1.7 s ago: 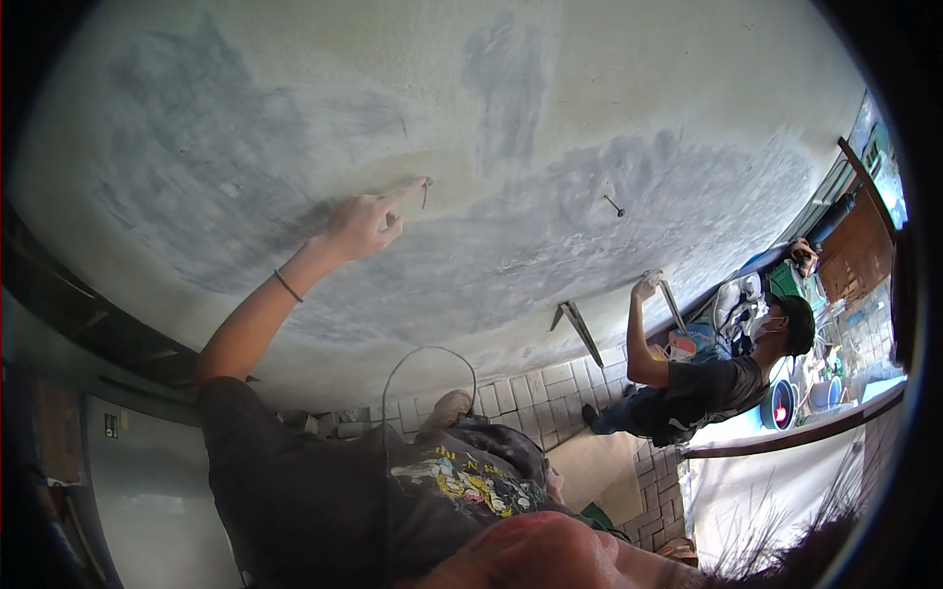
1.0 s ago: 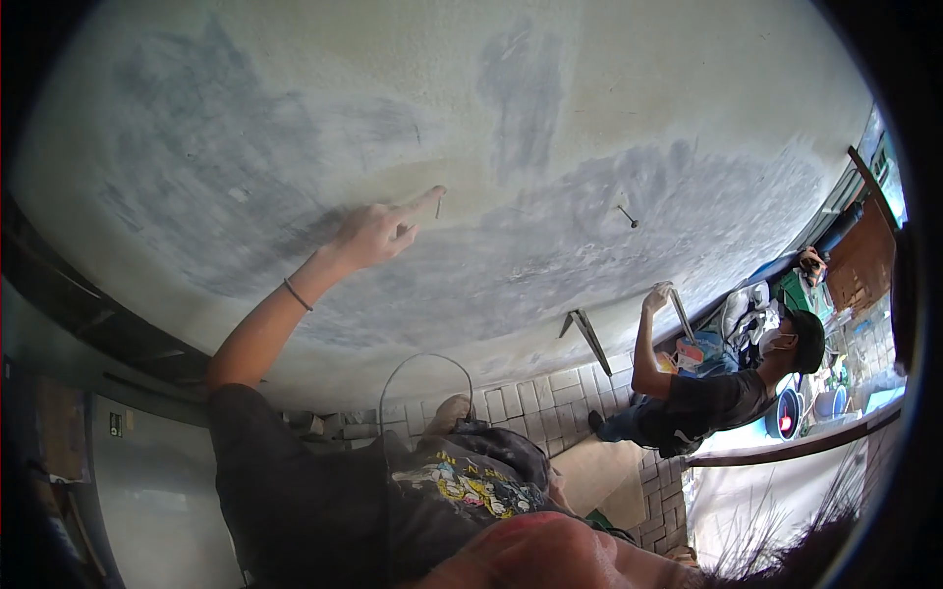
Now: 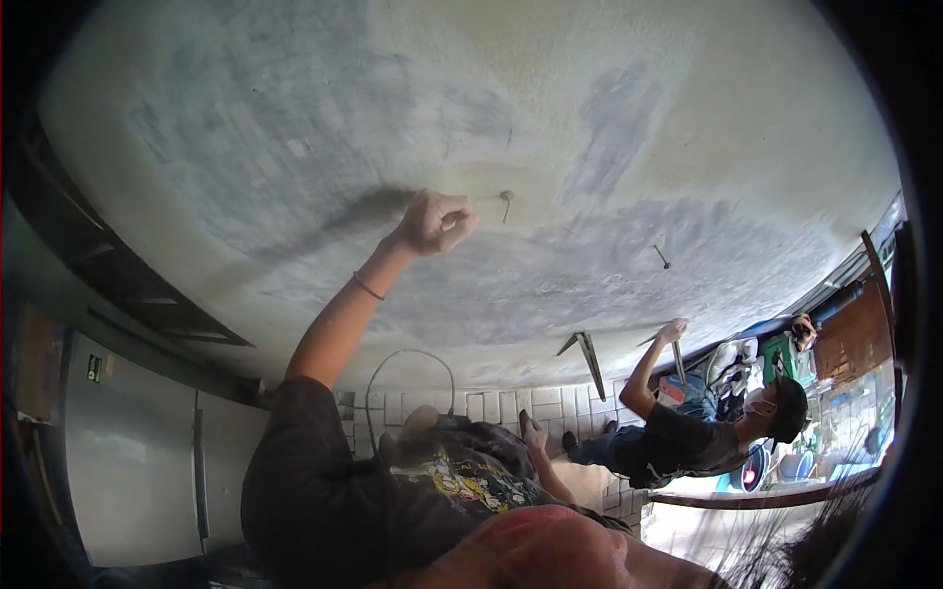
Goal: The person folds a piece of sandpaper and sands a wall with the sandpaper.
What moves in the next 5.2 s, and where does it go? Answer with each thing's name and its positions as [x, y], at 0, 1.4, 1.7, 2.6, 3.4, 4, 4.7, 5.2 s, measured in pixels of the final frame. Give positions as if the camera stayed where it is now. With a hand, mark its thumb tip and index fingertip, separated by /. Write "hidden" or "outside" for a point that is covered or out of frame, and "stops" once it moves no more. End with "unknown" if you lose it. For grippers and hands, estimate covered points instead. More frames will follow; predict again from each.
folded piece of sandpaper: [525, 423] [402, 144] [373, 121] [361, 102] [395, 139] [363, 113] [338, 10] [339, 48]
left hand: [474, 218]/[457, 228] [472, 219]/[444, 233] [469, 215]/[444, 230] [471, 212]/[445, 231] [463, 207]/[444, 224] [464, 206]/[446, 225] [464, 202]/[444, 225] [465, 197]/[446, 222]
right hand: [526, 417]/[525, 416] [430, 175]/[408, 148] [405, 160]/[388, 133] [398, 135]/[373, 108] [426, 174]/[410, 147] [405, 134]/[374, 112] [391, 51]/[345, 8] [390, 87]/[342, 56]

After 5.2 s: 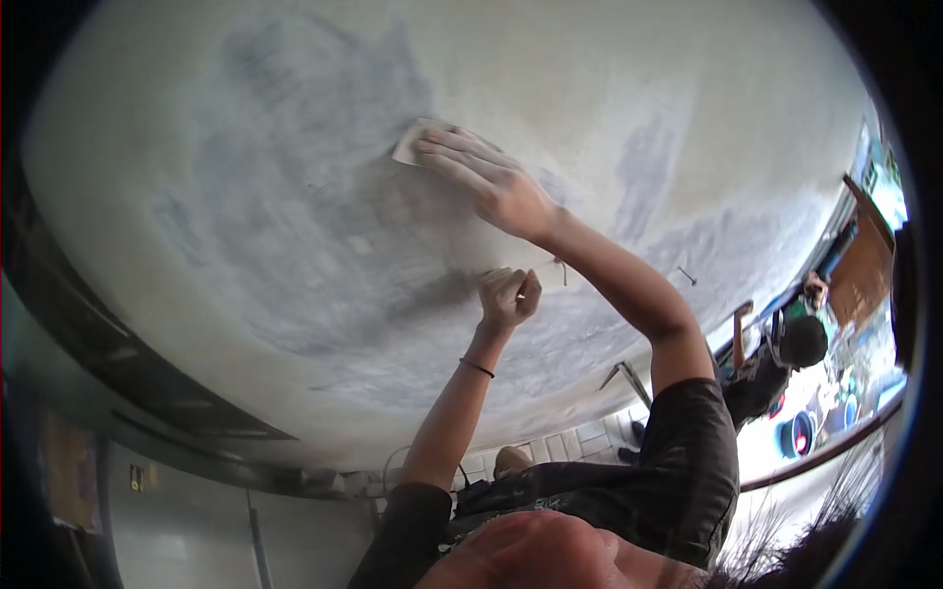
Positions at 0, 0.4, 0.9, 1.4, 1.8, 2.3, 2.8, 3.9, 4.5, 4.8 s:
folded piece of sandpaper: [417, 143] [416, 198] [588, 223] [589, 232] [602, 162] [600, 184] [603, 179] [610, 161] [614, 169] [588, 230]
right hand: [469, 179]/[426, 152] [463, 226]/[438, 196] [603, 238]/[589, 223] [604, 253]/[594, 235] [607, 197]/[607, 173] [605, 219]/[605, 194] [606, 209]/[604, 188] [609, 191]/[605, 168] [610, 201]/[609, 178] [587, 252]/[585, 233]

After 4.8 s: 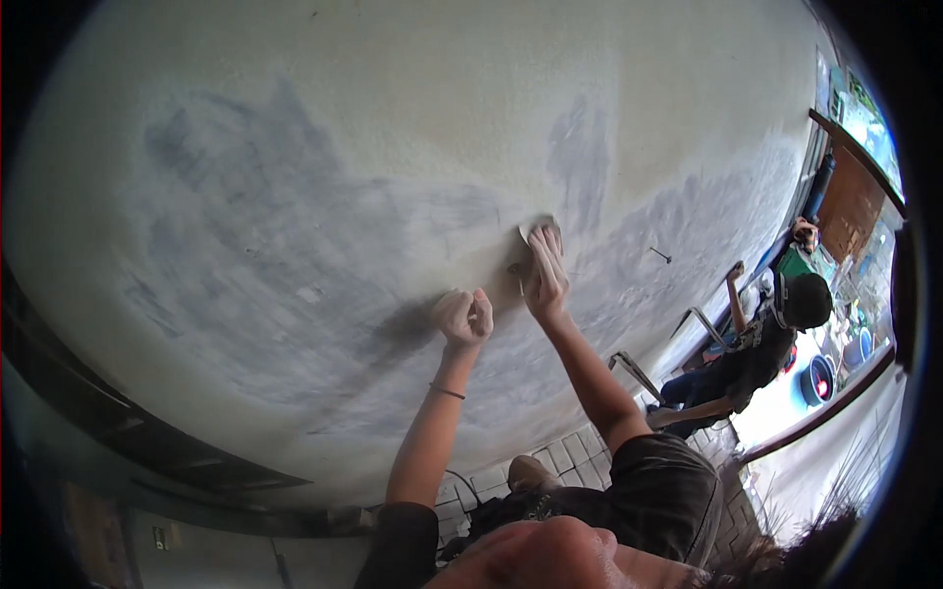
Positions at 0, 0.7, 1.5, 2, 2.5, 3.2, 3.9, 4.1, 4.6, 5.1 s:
folded piece of sandpaper: [538, 233] [546, 160] [557, 202] [541, 235] [544, 240] [574, 127] [594, 126] [550, 252] [539, 265] [540, 260]
right hand: [541, 256]/[534, 236] [553, 192]/[545, 166] [565, 230]/[557, 206] [548, 259]/[539, 239] [549, 260]/[539, 240] [578, 163]/[570, 134] [596, 164]/[589, 133] [552, 270]/[546, 252] [535, 280]/[531, 263] [539, 270]/[535, 251]

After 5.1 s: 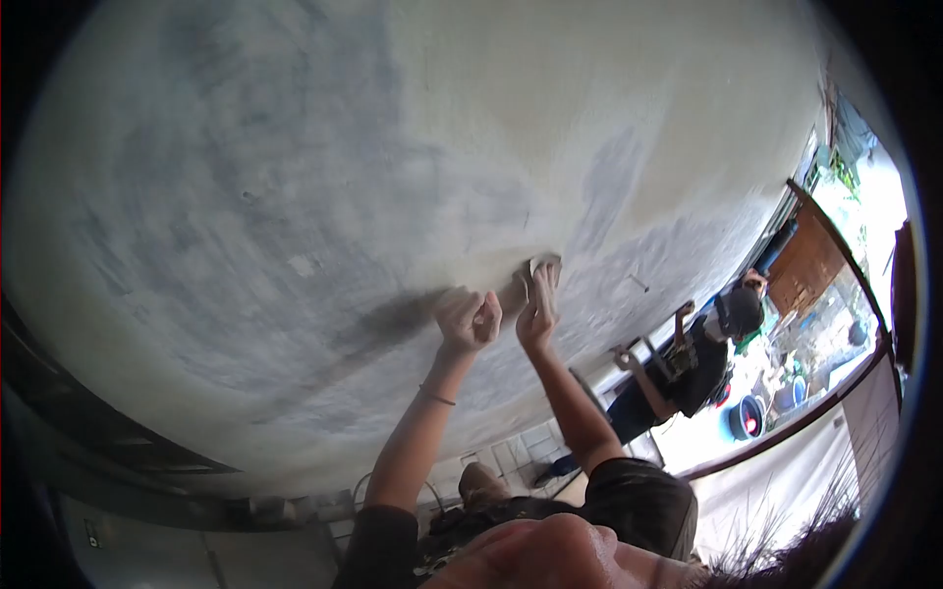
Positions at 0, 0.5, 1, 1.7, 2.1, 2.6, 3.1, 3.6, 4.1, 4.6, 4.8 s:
folded piece of sandpaper: [544, 269] [556, 232] [558, 213] [569, 205] [565, 223] [572, 206] [597, 154] [603, 142] [604, 133] [598, 152] [559, 243]
right hand: [540, 279]/[542, 259] [552, 257]/[549, 232] [554, 248]/[553, 219] [566, 236]/[567, 205] [560, 254]/[560, 225] [564, 243]/[567, 211] [586, 196]/[592, 156] [595, 181]/[596, 144] [590, 177]/[590, 144] [588, 187]/[588, 156] [545, 263]/[551, 239]

